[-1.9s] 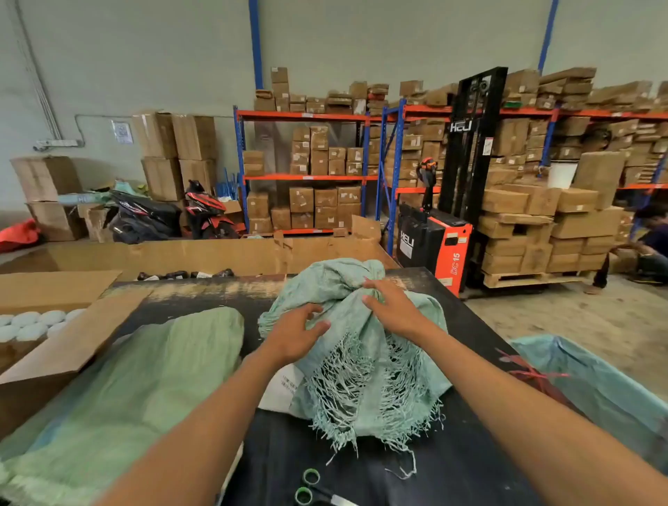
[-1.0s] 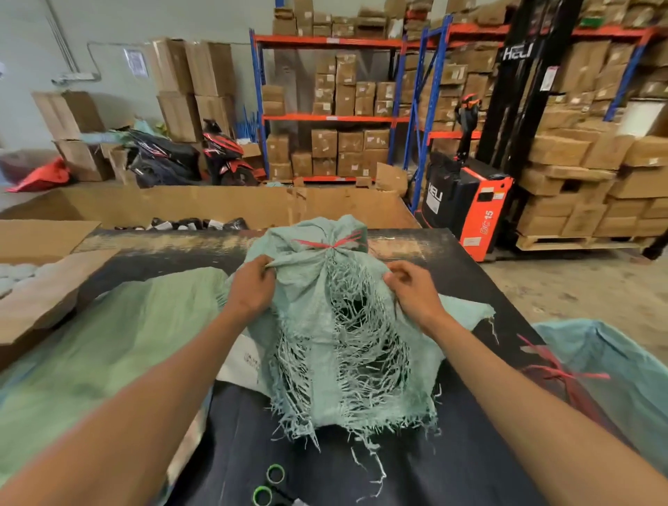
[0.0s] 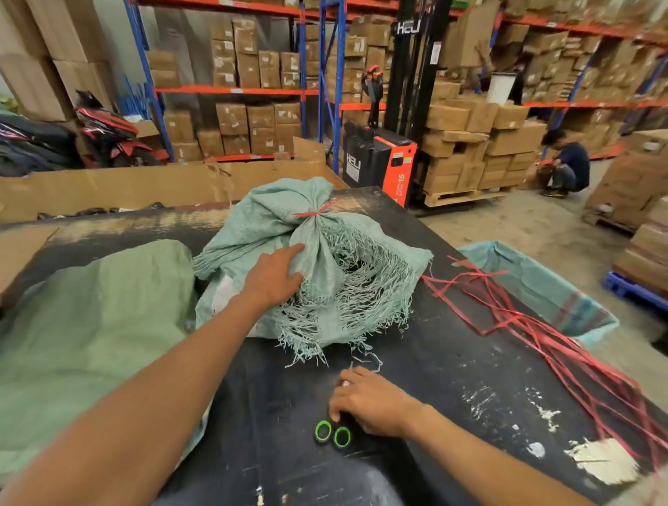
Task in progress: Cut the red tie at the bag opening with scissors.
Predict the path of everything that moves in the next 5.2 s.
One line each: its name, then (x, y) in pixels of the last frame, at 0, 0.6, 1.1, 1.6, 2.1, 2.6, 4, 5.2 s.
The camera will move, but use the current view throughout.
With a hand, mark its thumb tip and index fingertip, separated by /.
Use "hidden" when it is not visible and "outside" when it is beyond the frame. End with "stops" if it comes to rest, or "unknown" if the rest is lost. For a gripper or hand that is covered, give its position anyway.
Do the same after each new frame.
teal woven sack: (311, 266) (311, 266) (316, 264) (330, 259) (329, 265) (332, 264) (340, 257) (332, 252)
green and black scissors: (337, 419) (348, 417) (363, 399) (375, 236) (362, 225) (351, 203) (359, 246) (349, 252)
red plastic tie: (315, 212) (315, 212) (315, 212) (315, 212) (315, 212) (331, 215) (335, 224) (321, 216)
left hand: (300, 272)/(301, 243) (301, 276)/(304, 246) (297, 265)/(303, 249) (320, 200)/(313, 200) (312, 226)/(307, 225) (308, 220)/(304, 234) (313, 236)/(320, 228) (306, 225)/(304, 234)
right hand: (357, 415)/(339, 419) (362, 425)/(356, 408) (384, 410)/(373, 400) (374, 260)/(368, 249) (360, 243)/(355, 239) (346, 216)/(345, 212) (363, 261)/(351, 261) (356, 253)/(339, 269)

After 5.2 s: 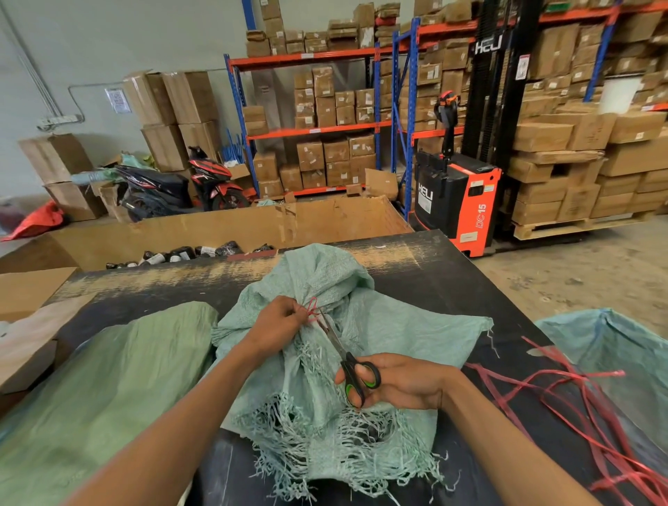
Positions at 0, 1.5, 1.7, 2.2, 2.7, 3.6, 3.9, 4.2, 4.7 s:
green and black scissors: (344, 360) (340, 361) (341, 362) (337, 357) (334, 361) (346, 359) (375, 375) (414, 424) outside
red plastic tie: (312, 310) (307, 312) (309, 315) (308, 314) (303, 317) (307, 317) (285, 302) (344, 367) outside
left hand: (306, 310)/(297, 326) (302, 318)/(306, 315) (306, 320)/(311, 318) (303, 320)/(307, 320) (310, 318)/(305, 324) (291, 318)/(300, 318) (273, 288)/(279, 280) (345, 344)/(353, 335) outside
right hand: (349, 367)/(334, 378) (348, 371)/(331, 381) (348, 374)/(333, 383) (343, 367)/(328, 377) (342, 368)/(329, 382) (348, 375)/(339, 378) (374, 389)/(368, 382) (417, 432)/(425, 412) outside

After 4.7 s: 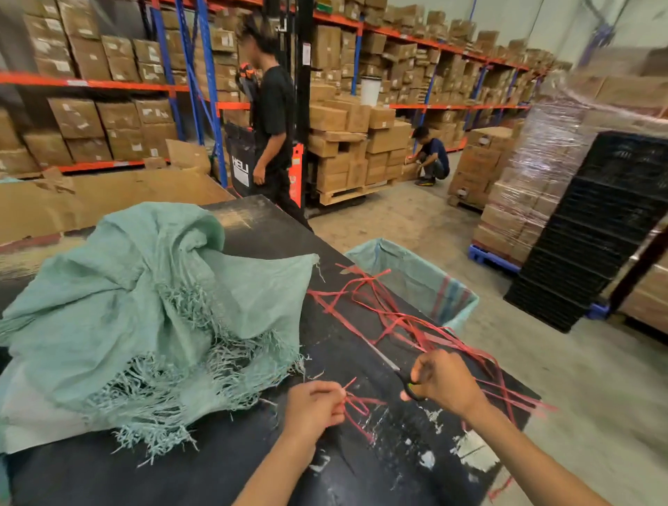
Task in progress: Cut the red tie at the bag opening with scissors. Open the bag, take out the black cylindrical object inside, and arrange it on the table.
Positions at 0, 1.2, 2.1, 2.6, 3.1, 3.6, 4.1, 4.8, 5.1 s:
teal woven sack: (157, 318) (157, 318) (199, 316) (188, 314) (195, 316) (175, 362) (159, 400) (200, 367) (192, 347)
green and black scissors: (401, 376) (412, 383) hidden hidden (377, 366) (377, 366) (377, 366) (377, 366) hidden
red plastic tie: (357, 407) (396, 386) (386, 371) hidden hidden hidden hidden hidden hidden
left hand: (341, 400)/(345, 397) (377, 357)/(373, 362) (178, 288)/(157, 271) (152, 304)/(174, 315) (174, 336)/(155, 318) (107, 320)/(23, 265) outside (6, 319)/(53, 273) outside
right hand: (411, 397)/(420, 389) (413, 397)/(424, 392) (228, 284)/(231, 259) (218, 268)/(218, 264) (240, 220)/(260, 208) (127, 488)/(105, 469) (245, 292)/(235, 303) (282, 260)/(283, 271) (288, 274)/(267, 259)

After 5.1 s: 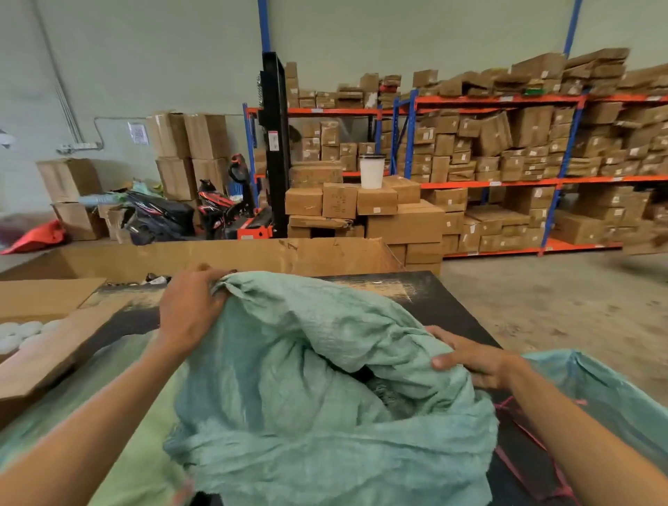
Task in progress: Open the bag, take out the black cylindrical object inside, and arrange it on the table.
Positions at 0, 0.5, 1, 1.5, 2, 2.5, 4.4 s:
teal woven sack: (329, 402) (327, 384) (335, 363) (336, 365) (333, 367) (328, 357) (321, 350)
left hand: (226, 294)/(231, 280) (230, 294)/(244, 310) (211, 276)/(219, 279) (216, 322)/(219, 303) (213, 307)/(224, 311) (189, 320)/(191, 303) (162, 298)/(158, 305)
right hand: (425, 365)/(410, 342) (416, 301)/(406, 315) (427, 307)/(415, 306) (432, 302)/(424, 313) (410, 300)/(401, 297) (447, 296)/(441, 296) (411, 284)/(406, 297)

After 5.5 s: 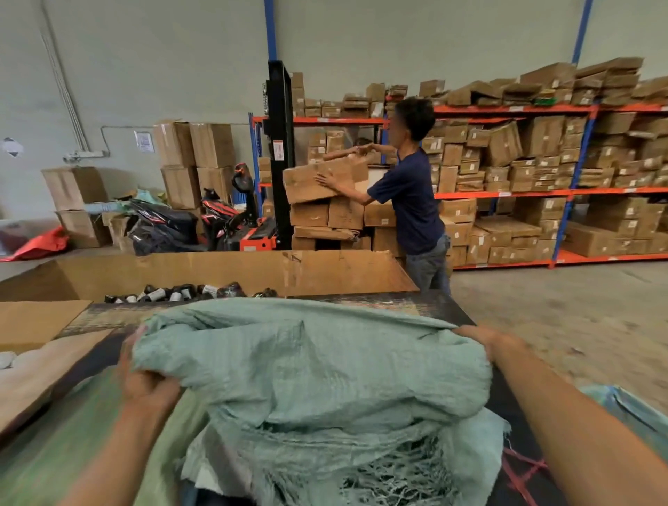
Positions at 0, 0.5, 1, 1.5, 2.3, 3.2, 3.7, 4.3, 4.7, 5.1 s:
teal woven sack: (329, 396) (341, 420) (356, 423) (356, 371) (355, 405) (363, 406) stops
black wrapped cylinder with small label: hidden hidden hidden hidden (351, 383) (334, 390) (324, 314) (254, 493) outside outside
short black wrapped cylinder: hidden hidden (363, 364) (363, 364) (363, 364) (382, 373) (384, 341) outside outside outside
left hand: (142, 323)/(165, 315) (230, 342)/(221, 322) (271, 404)/(260, 360) (258, 342)/(253, 322) (335, 376)/(314, 402) (326, 410)/(319, 367) (324, 356)/(296, 302) outside/(253, 432) outside outside/(335, 498)
right hand: (445, 337)/(447, 346) (401, 421)/(376, 381) (395, 390)/(390, 352) (385, 304)/(377, 252) (413, 410)/(397, 405) (375, 380)/(392, 370) (382, 342)/(394, 323) outside/(393, 468) outside outside

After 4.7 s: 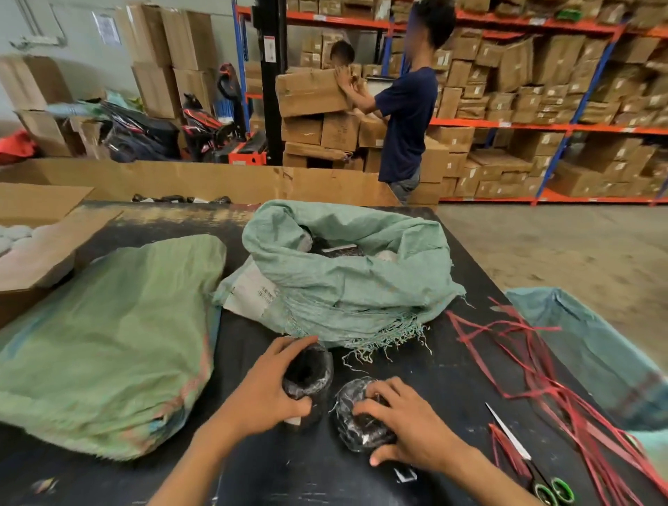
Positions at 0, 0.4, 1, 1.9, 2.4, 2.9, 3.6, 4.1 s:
black wrapped cylinder with small label: (307, 381) (319, 362) (316, 358) stops
short black wrapped cylinder: (363, 415) (364, 383) (371, 390) stops
tall black wrapped cylinder: (336, 250) (336, 250) (336, 250) (343, 256) (355, 189) (316, 269) (315, 297) (269, 367)
black wrapped cylinder with wide white label: (385, 257) (385, 257) (385, 250) (386, 242) (429, 196) (381, 282) (373, 350) (373, 353)
left hand: (311, 405)/(321, 336) (323, 367)/(329, 324) (348, 229)/(341, 241) (339, 262)/(331, 242) (354, 201)/(341, 160) (319, 273)/(320, 217) (326, 289)/(337, 236) (284, 380)/(297, 314)
right hand: (366, 460)/(353, 406) (366, 413)/(357, 373) (383, 232)/(376, 235) (382, 247)/(397, 227) (437, 183)/(446, 185) (381, 285)/(382, 258) (374, 369)/(368, 344) (367, 371)/(366, 345)

